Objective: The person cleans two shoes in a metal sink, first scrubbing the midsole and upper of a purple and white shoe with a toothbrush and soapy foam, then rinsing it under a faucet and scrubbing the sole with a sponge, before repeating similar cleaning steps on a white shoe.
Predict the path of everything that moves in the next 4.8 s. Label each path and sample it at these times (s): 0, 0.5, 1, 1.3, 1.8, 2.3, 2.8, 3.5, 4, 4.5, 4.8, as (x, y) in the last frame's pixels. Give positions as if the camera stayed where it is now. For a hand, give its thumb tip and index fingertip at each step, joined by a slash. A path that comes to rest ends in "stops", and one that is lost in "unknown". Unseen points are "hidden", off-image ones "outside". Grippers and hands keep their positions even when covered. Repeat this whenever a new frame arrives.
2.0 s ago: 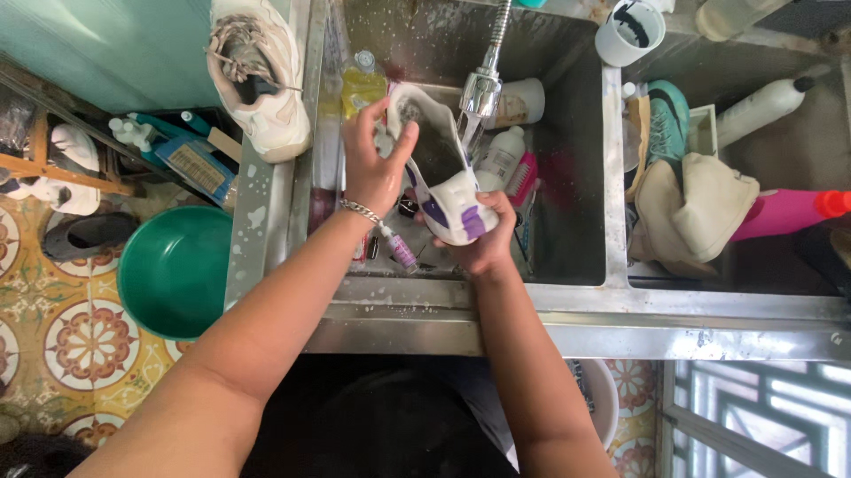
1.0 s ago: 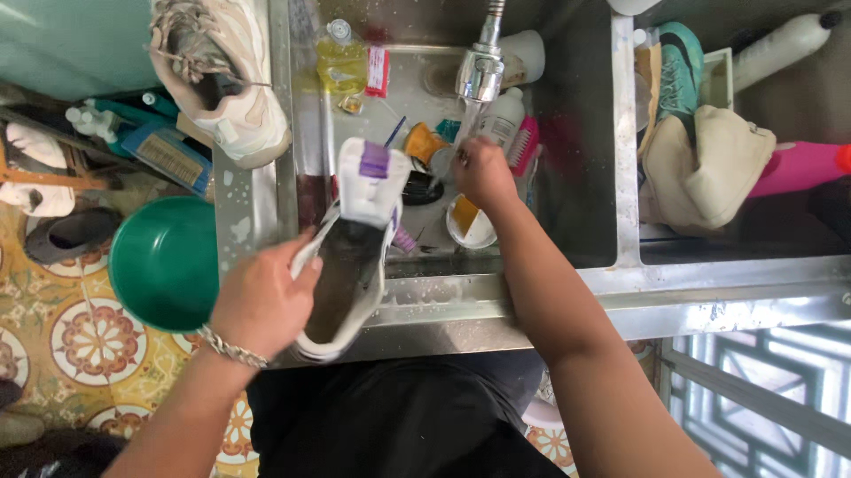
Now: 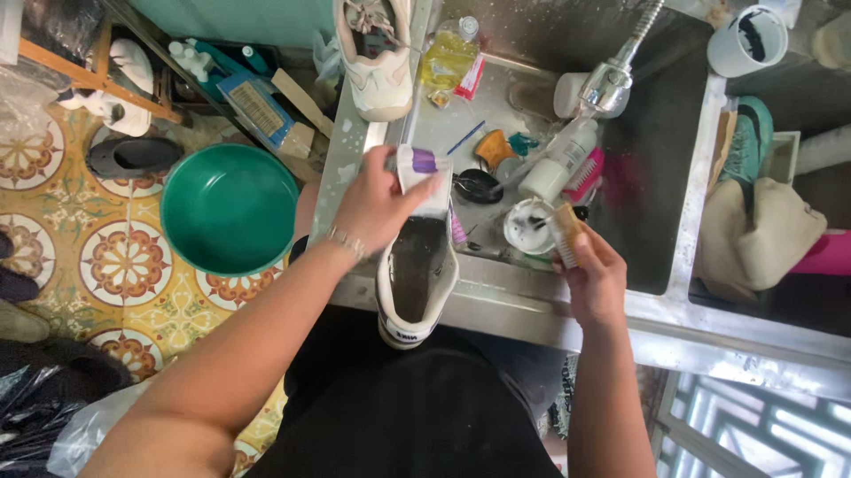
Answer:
purple and white sneaker: (418, 250) (445, 277) (445, 282) (444, 283) (448, 288) (450, 283) (451, 286) (441, 285) (441, 281) stops
small yellow wooden scrub brush: (566, 235) (509, 185) (475, 208) (465, 221) (473, 226) (515, 200) (511, 214) (456, 238) (470, 223) (498, 219) (495, 222)
left hand: (443, 186)/(402, 161) (490, 189)/(484, 192) (470, 214)/(483, 213) (475, 219)/(478, 228) (486, 230)/(484, 226) (481, 237)/(480, 230) (473, 237)/(477, 227) (448, 187)/(452, 199) (458, 190)/(448, 204) (446, 193)/(445, 201) (449, 192)/(443, 206)
right hand: (580, 230)/(573, 220) (512, 203)/(526, 172) (488, 163)/(493, 179) (479, 173)/(485, 196) (503, 176)/(503, 202) (521, 174)/(526, 197) (515, 183)/(516, 209) (460, 201)/(474, 213) (458, 207)/(477, 218) (481, 195)/(494, 211) (481, 200)/(495, 216)

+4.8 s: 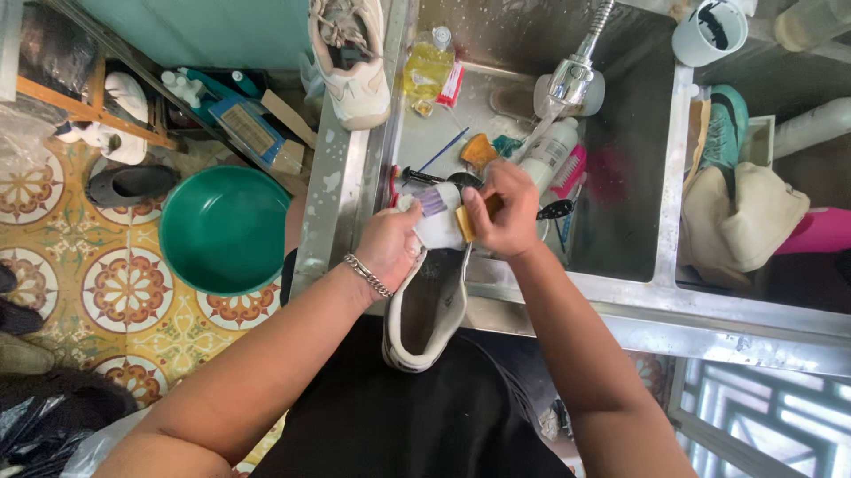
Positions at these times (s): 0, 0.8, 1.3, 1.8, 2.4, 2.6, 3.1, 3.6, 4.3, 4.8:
purple and white sneaker: (429, 276) (433, 279) (429, 286) (428, 291) (430, 276) (438, 259) (487, 190) (497, 185) (499, 186) (486, 200)
small yellow wooden scrub brush: (472, 218) (474, 197) (439, 241) (432, 247) (466, 230) hidden hidden hidden hidden hidden
left hand: (430, 193)/(426, 207) (430, 208)/(447, 211) (432, 215)/(441, 219) (429, 225)/(433, 232) (428, 209)/(430, 220) (443, 189)/(443, 196) (524, 116)/(506, 131) (575, 130)/(543, 120) (576, 121)/(574, 128) (556, 133)/(553, 134)
right hand: (457, 197)/(473, 212) (462, 177)/(477, 194) (426, 216)/(446, 226) (418, 219)/(445, 242) (467, 209)/(481, 225) (525, 190)/(535, 190) (510, 185)/(532, 153) (515, 186)/(539, 147) (518, 185)/(541, 157) (514, 179)/(538, 145)

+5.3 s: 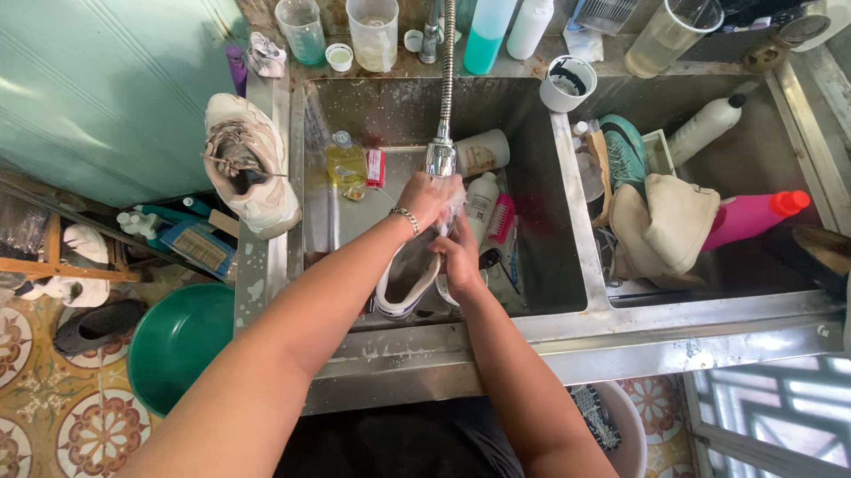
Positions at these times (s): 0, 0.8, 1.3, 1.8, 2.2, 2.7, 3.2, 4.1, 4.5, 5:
purple and white sneaker: (418, 259) (424, 216) (475, 200) (460, 201) (429, 174) (423, 187) (408, 172) (414, 189) (415, 171) (374, 153)
left hand: (461, 174)/(447, 197) (376, 223)/(394, 230) (409, 217)/(403, 217) (422, 194)/(431, 210) (413, 177)/(402, 174) (420, 196)/(408, 201) (408, 192)/(393, 198) (407, 186)/(410, 205) (417, 190)/(399, 190) (384, 189)/(346, 166)
right hand: (434, 245)/(459, 204) (431, 220)/(481, 174) (473, 205)/(545, 183) (470, 191)/(515, 173) (433, 198)/(444, 183) (428, 206)/(437, 214) (429, 191)/(423, 205) (411, 200)/(429, 231) (428, 183)/(426, 205) (457, 205)/(449, 200)

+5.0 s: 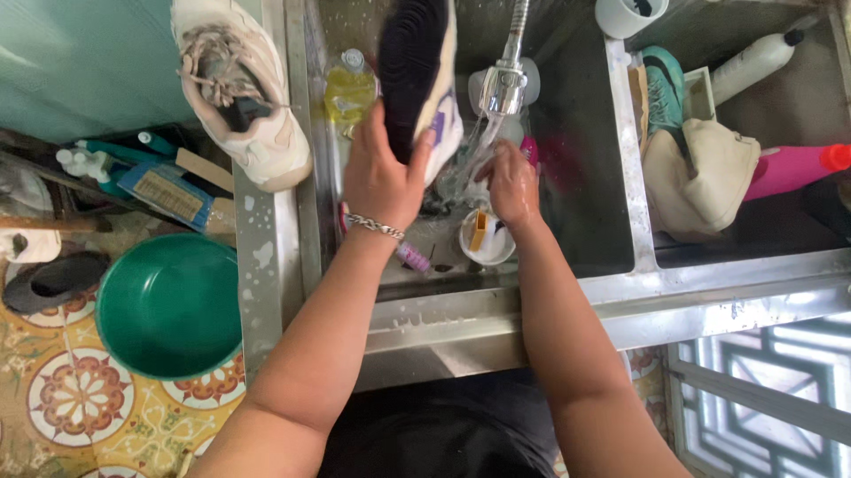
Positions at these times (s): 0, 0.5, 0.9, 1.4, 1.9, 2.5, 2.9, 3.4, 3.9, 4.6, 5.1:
purple and white sneaker: (419, 86) (385, 123) (401, 97) (380, 110) (387, 117) (421, 180) (421, 188) (421, 190) (410, 197) (415, 213) (409, 237)
left hand: (431, 135)/(381, 103) (391, 162)/(358, 116) (401, 148)/(379, 96) (377, 126)/(349, 100) (375, 124)/(354, 106) (420, 167)/(404, 153) (425, 179)/(410, 167) (427, 183)/(412, 172) (419, 187)/(403, 185) (425, 204)/(412, 209) (428, 217)/(407, 217)
right hand: (502, 156)/(489, 149) (400, 221)/(404, 222) (380, 177)/(385, 175) (410, 138)/(404, 129) (507, 144)/(512, 135) outside outside outside outside outside outside

